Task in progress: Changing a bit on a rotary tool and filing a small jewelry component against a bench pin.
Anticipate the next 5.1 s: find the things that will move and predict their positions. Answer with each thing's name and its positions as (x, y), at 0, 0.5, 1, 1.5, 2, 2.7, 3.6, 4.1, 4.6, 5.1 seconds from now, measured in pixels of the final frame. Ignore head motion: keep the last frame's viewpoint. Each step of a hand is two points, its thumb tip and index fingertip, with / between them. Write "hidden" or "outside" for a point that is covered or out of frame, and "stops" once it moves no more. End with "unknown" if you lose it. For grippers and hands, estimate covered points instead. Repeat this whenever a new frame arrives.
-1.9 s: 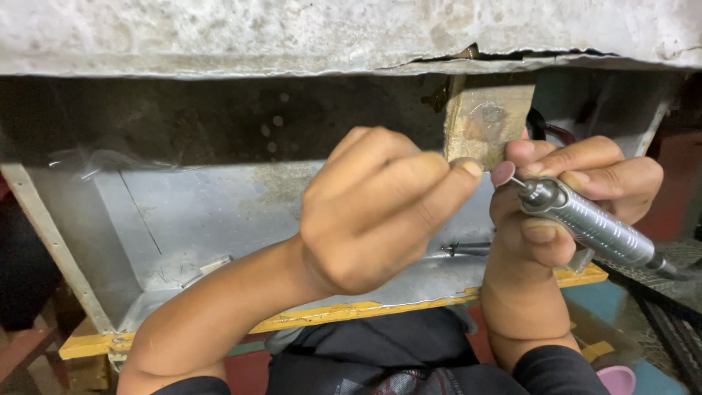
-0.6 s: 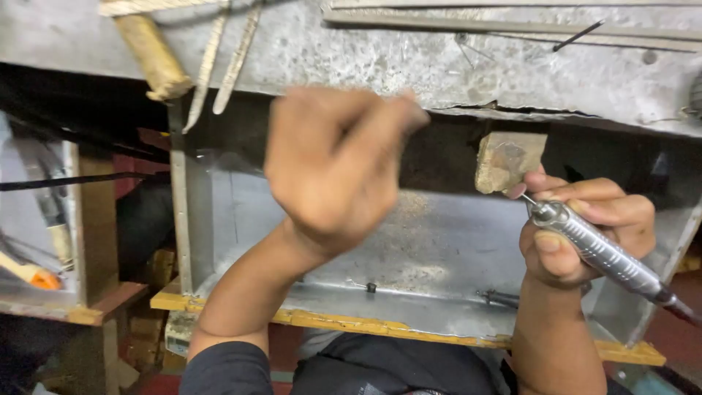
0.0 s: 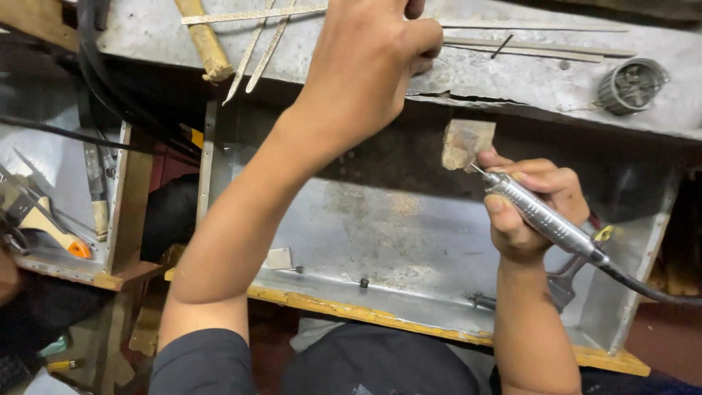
silver rotary handpiece with pink disc: (537, 214) (547, 222) (545, 223) (544, 222) (540, 216) (526, 202) (515, 196) stops
left hand: (413, 48)/(408, 61) (417, 59)/(413, 74) (413, 96)/(399, 103) (376, 82)/(376, 105) (381, 94)/(388, 89) (409, 137)/(432, 139) (419, 138)/(426, 142) stops

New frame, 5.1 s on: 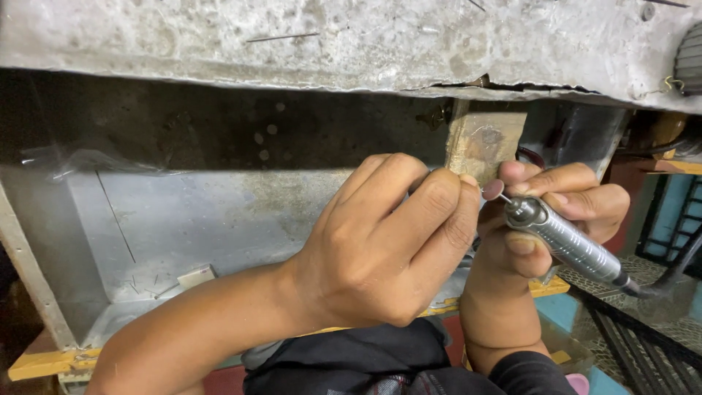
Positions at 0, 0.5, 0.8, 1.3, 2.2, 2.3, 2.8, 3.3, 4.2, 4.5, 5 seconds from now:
thin silver wire pin: (483, 191) (472, 175) (471, 175) (479, 184) (482, 186) (482, 187) (482, 187) (482, 187) (483, 188) (472, 178) (471, 174)
left hand: (470, 206)/(462, 192) (460, 175)/(469, 172) (461, 177)/(470, 172) (464, 191)/(465, 181) (467, 198)/(465, 188) (467, 202)/(466, 187) (467, 204)/(466, 189) (469, 203)/(467, 194) (469, 208)/(465, 194) (464, 177)/(469, 174) (468, 181)/(469, 170)

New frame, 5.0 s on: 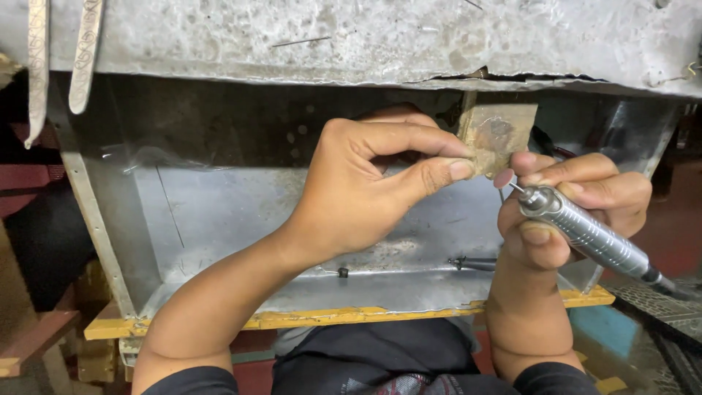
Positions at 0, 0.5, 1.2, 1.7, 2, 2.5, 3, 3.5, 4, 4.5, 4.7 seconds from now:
silver rotary handpiece with pink disc: (589, 233) (586, 234) (597, 245) (597, 246) (597, 246) (596, 246) (598, 247) (607, 247) (612, 253) stops
thin silver wire pin: (474, 160) (471, 161) (427, 218) (428, 276) (423, 274) (422, 270) (417, 189) hidden hidden hidden (442, 78)
left hand: (471, 166)/(471, 157) (467, 168)/(469, 157) (414, 216)/(403, 219) (415, 286)/(407, 274) (409, 282)/(405, 272) (406, 281)/(406, 264) (393, 193)/(404, 194) (465, 55)/(437, 39) (508, 70)/(486, 101) (406, 84)/(431, 161) (358, 101)/(409, 163)

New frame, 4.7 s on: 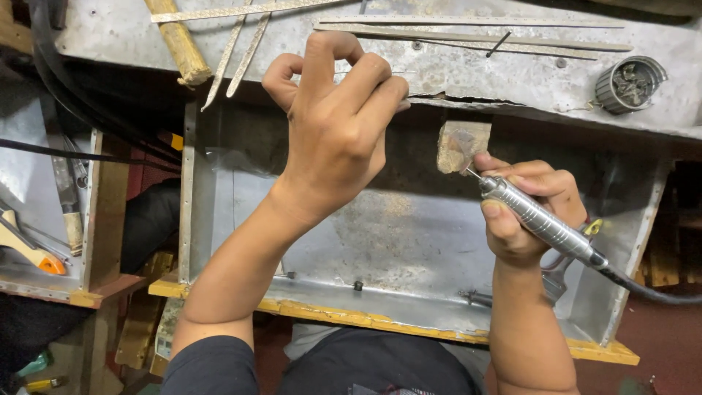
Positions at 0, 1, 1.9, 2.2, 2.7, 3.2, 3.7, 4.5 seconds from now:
silver rotary handpiece with pink disc: (537, 218) (534, 217) (533, 216) (532, 215) (532, 215) (531, 214) (530, 216) (519, 205)
left hand: (355, 78)/(379, 113) (352, 109)/(384, 115) (354, 72)/(378, 106) (350, 70)/(368, 113) (362, 61)/(360, 120) (361, 75)/(370, 123) (388, 123)/(421, 125) (406, 140)/(423, 150)

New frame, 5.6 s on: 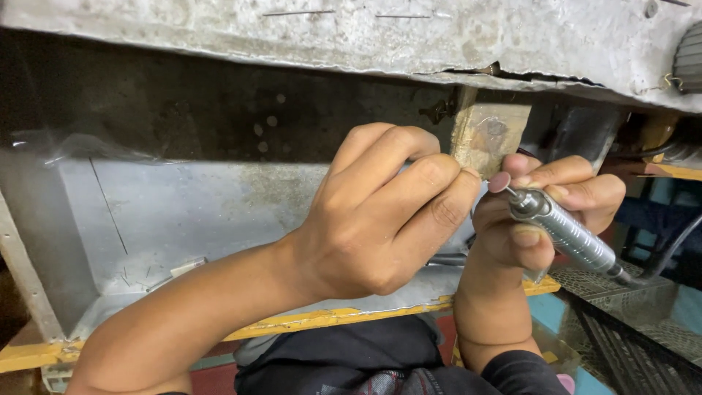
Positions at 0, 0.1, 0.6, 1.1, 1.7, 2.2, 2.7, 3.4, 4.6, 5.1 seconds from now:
left hand: (459, 184)/(467, 185) (458, 184)/(467, 186) (454, 184)/(465, 185) (456, 187)/(463, 187) (456, 188)/(463, 184) (455, 189)/(466, 185) (459, 193)/(467, 185) (467, 195)/(467, 185) (442, 166)/(464, 183) (461, 181)/(467, 182)

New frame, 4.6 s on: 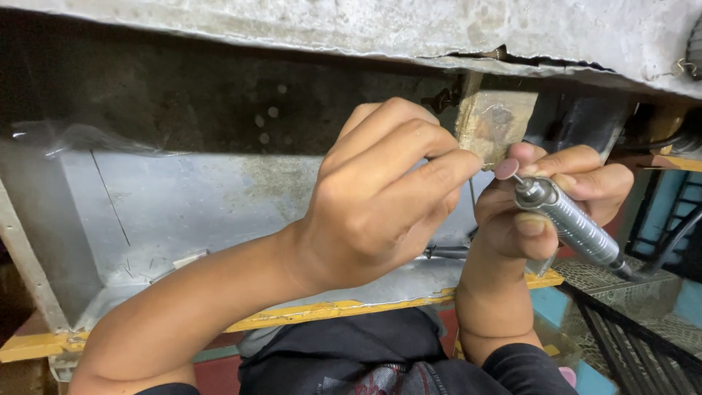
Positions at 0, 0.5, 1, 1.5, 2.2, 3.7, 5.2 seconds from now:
silver rotary handpiece with pink disc: (569, 219) (569, 219) (569, 221) (569, 221) (569, 220) (586, 241) (587, 242)
thin silver wire pin: (486, 168) (490, 168) (490, 169) (490, 168) (491, 169) (577, 341) (562, 323)
left hand: (446, 153)/(469, 171) (465, 168)/(472, 170) (470, 176)/(475, 173) (469, 178)/(477, 174) (472, 175)/(476, 174) (563, 352)/(561, 334) (552, 325)/(547, 327)

